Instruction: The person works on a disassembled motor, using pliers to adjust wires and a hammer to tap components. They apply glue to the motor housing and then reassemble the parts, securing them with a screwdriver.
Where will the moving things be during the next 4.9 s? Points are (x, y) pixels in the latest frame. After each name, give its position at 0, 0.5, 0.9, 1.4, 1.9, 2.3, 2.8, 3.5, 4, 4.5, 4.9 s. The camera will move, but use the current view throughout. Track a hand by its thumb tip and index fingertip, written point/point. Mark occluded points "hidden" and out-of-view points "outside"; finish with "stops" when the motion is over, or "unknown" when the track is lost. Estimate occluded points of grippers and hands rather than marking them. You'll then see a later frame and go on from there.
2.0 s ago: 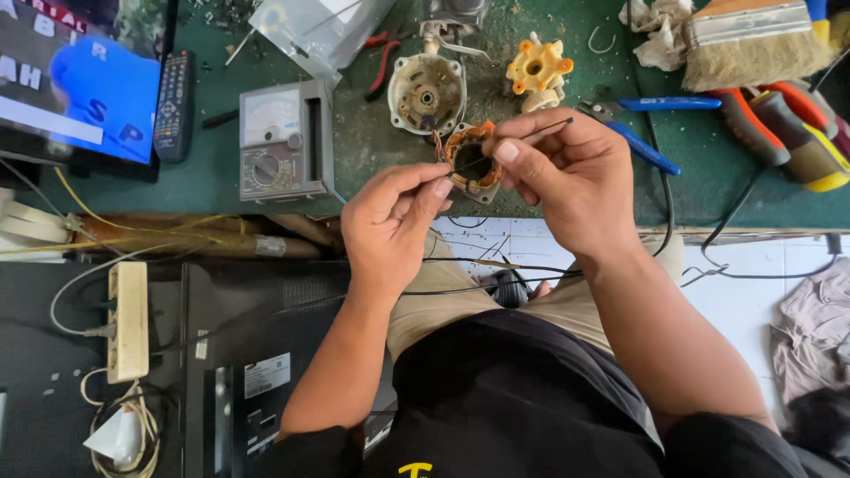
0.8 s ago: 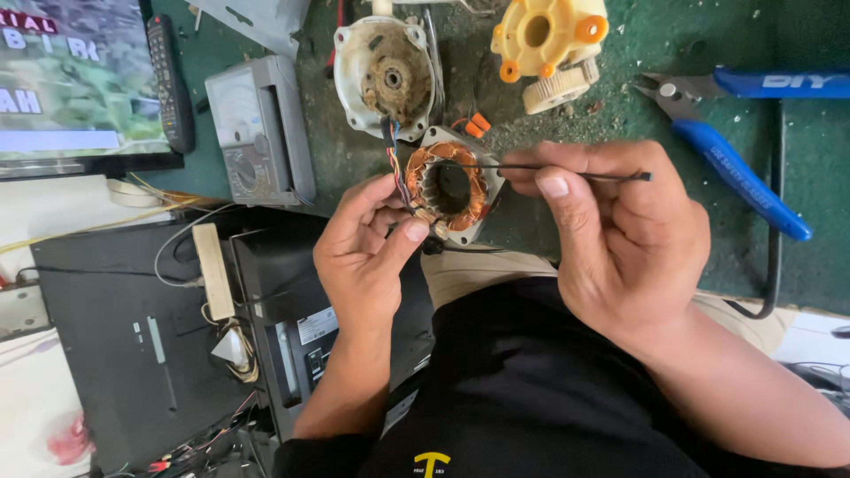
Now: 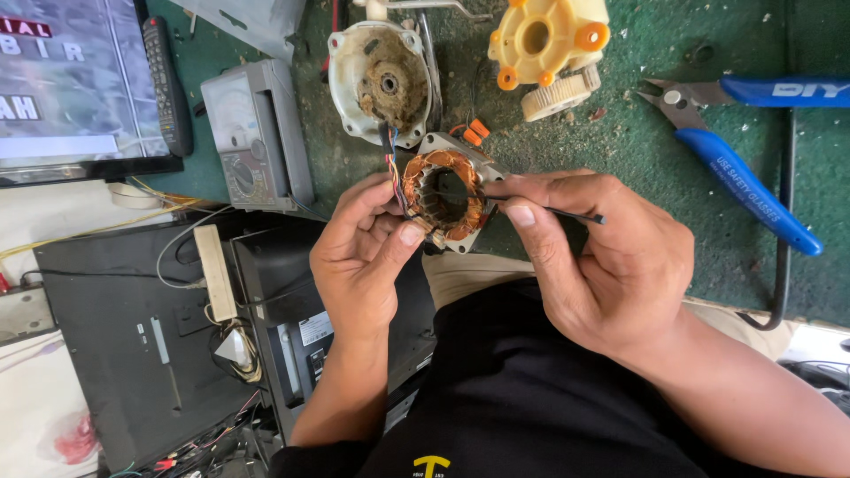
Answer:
black cable tie: (518, 200) (481, 207) (513, 201) (519, 211) (513, 211) (531, 205) (562, 212) (564, 113) (564, 113) (579, 152) (589, 181)
copper-wound motor stator: (445, 193) (444, 194) (445, 194) (447, 195) (447, 196) (450, 195) (448, 196) (418, 213) (415, 210) (441, 198) (440, 202)
left hand: (417, 229)/(392, 189) (416, 227)/(389, 186) (415, 228)/(387, 188) (414, 233)/(389, 193) (415, 235)/(387, 194) (404, 224)/(392, 197) (407, 223)/(399, 202) (401, 234)/(398, 213) (404, 231)/(401, 211) (412, 230)/(395, 203) (373, 238)/(370, 221)
right hand: (520, 201)/(523, 195) (485, 214)/(494, 208) (510, 202)/(519, 198) (516, 210)/(525, 210) (510, 211)/(519, 207) (523, 200)/(531, 201) (532, 207)/(533, 209) (452, 236)/(415, 206) (436, 237)/(396, 211) (478, 186)/(430, 179) (558, 204)/(548, 162)

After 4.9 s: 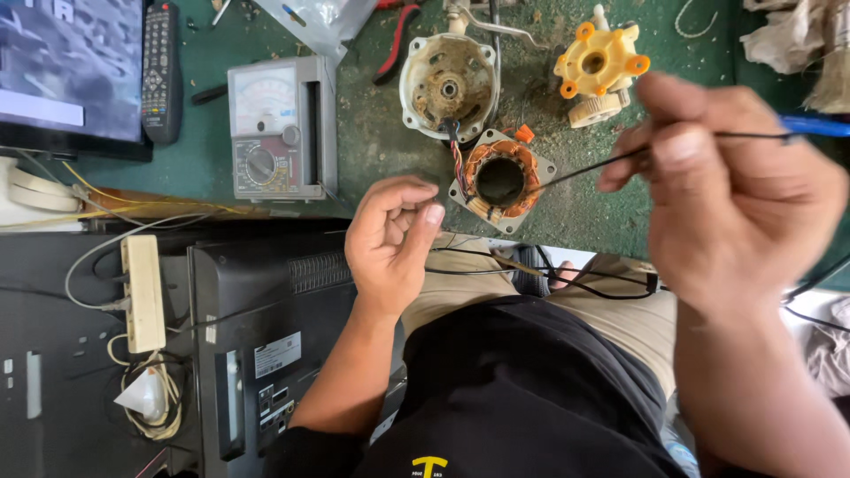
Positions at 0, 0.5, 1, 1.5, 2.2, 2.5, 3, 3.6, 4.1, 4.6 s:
black cable tie: (653, 149) (589, 172) (577, 173) (574, 180) (549, 186) (554, 181) (538, 185) (544, 170) (557, 161) (568, 157)
left hand: (431, 212)/(429, 197) (449, 198)/(447, 168) (452, 193)/(455, 180) (452, 195)/(452, 182) (451, 198)/(448, 182) (449, 199)/(447, 183) (441, 198)/(435, 183) (455, 200)/(453, 191) (444, 211)/(442, 191) (423, 195)/(420, 203)
right hand: (671, 139)/(660, 112) (598, 162)/(603, 141) (596, 153)/(595, 141) (594, 160)/(597, 147) (567, 170)/(579, 151) (576, 160)/(586, 144) (562, 165)/(572, 146) (524, 155)/(540, 143) (535, 156)/(545, 153) (550, 150)/(557, 148)

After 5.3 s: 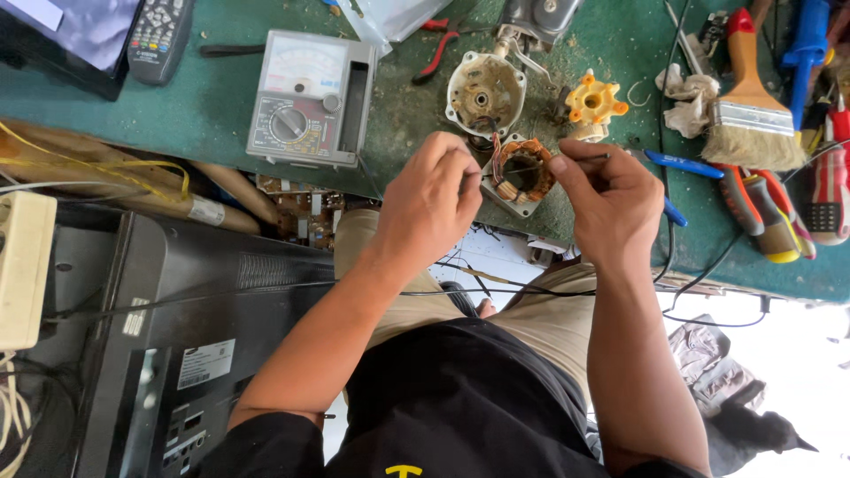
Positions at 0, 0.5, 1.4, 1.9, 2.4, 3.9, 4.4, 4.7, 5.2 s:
black cable tie: (558, 161) (520, 169) (521, 168) (521, 168) (511, 163) hidden (530, 157) hidden hidden
left hand: (473, 178)/(470, 182) (458, 181)/(457, 181) (460, 177)/(465, 187) (470, 165)/(468, 171) (481, 160)/(475, 140) (514, 156)/(511, 147) (508, 170)/(505, 162) (504, 170)/(503, 161) (477, 162)/(481, 147)
right hand: (559, 159)/(568, 147) (533, 159)/(539, 150) (513, 177)/(514, 169) (531, 168)/(539, 158) (523, 164)/(538, 154) (528, 156)/(529, 147) (555, 137)/(559, 146) (588, 118)/(604, 133) (523, 156)/(524, 163)

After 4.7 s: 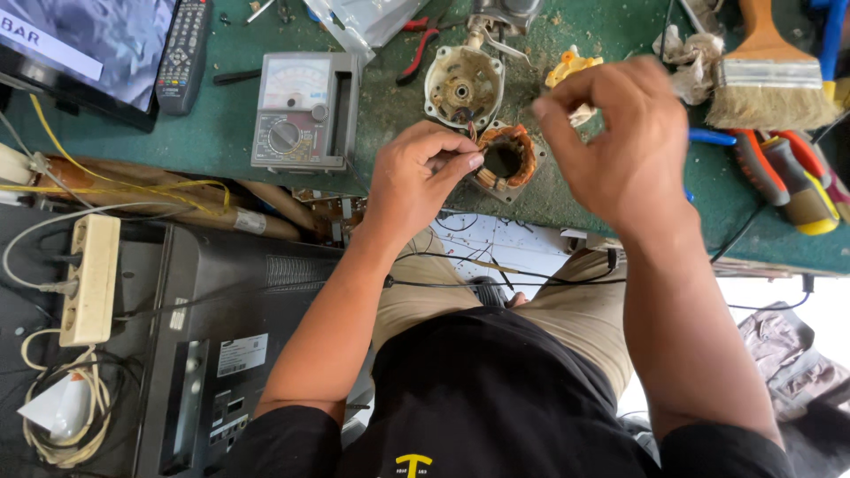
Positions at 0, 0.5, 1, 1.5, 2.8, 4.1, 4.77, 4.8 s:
left hand: (476, 159)/(476, 150) (451, 153)/(460, 138) (472, 169)/(474, 148) (471, 179)/(474, 150) (506, 183)/(471, 154) (504, 184)/(472, 145) (507, 187)/(478, 143) (507, 188)/(479, 143)
right hand: (544, 98)/(563, 111) (492, 143)/(496, 150) (500, 147)/(496, 138) (506, 151)/(501, 148) (512, 150)/(520, 161) (494, 146)/(500, 160) (491, 145)/(507, 156) (493, 147)/(510, 155)

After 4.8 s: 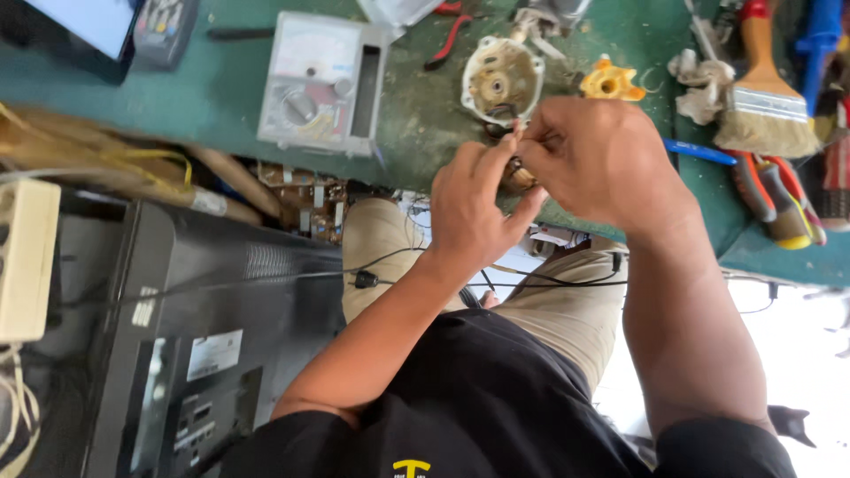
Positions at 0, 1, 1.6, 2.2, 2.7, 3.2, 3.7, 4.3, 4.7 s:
blue-handled cutting pliers: (696, 153) (802, 131) (576, 169) (565, 166) (562, 165) (558, 164) (669, 142) (661, 147) (661, 147)
left hand: (540, 187)/(516, 139) (546, 130)/(546, 119) (543, 131)/(546, 115) (536, 130)/(543, 118) (535, 128)/(540, 114) (539, 123)/(545, 109) (503, 275)/(512, 262) (466, 100)/(454, 65) (472, 93)/(461, 63)
right hand: (537, 144)/(551, 155) (847, 123)/(778, 143) (553, 176)/(562, 138) (544, 177)/(555, 140) (545, 172)/(561, 151) (545, 172)/(557, 150) (653, 147)/(675, 123) (518, 225)/(588, 117) (516, 211)/(594, 123)

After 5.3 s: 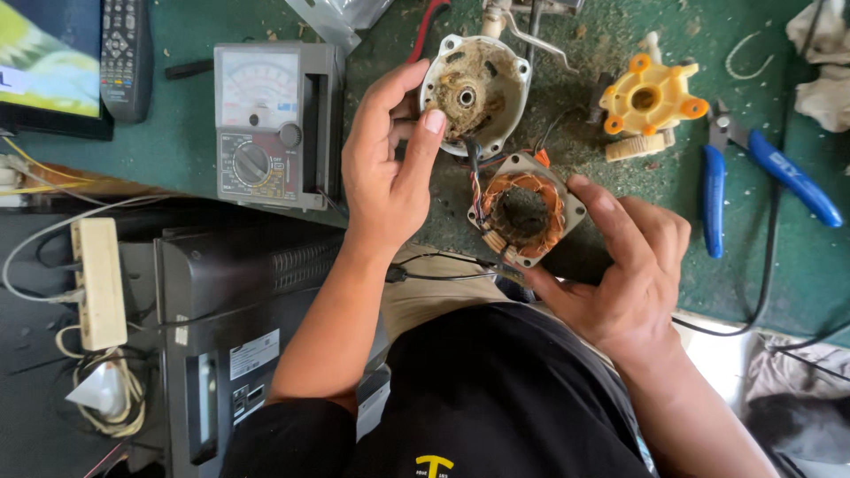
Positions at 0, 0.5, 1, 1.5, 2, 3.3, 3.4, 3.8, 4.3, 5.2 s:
silver motor housing: (474, 96) (484, 92) (488, 105) (497, 108) (503, 110) (491, 98) (478, 110) (476, 102) (460, 112) (435, 103)
wooden paintbrush with red tip: outside outside outside outside outside outside outside outside (621, 130) (508, 101)
left hand: (433, 119)/(422, 72) (435, 117)/(424, 73) (466, 150)/(436, 72) (476, 150)/(440, 67) (476, 152)/(443, 66) (462, 129)/(449, 37) (450, 143)/(429, 58) (459, 138)/(436, 60) (452, 139)/(428, 63) (445, 137)/(403, 54)
right hand: (517, 263)/(603, 205) (512, 262)/(606, 197) (504, 275)/(607, 199) (510, 286)/(601, 196) (504, 279)/(586, 197) (502, 303)/(526, 191) (634, 198)/(675, 142) outside (651, 184)/(642, 190) (536, 142)/(518, 114)

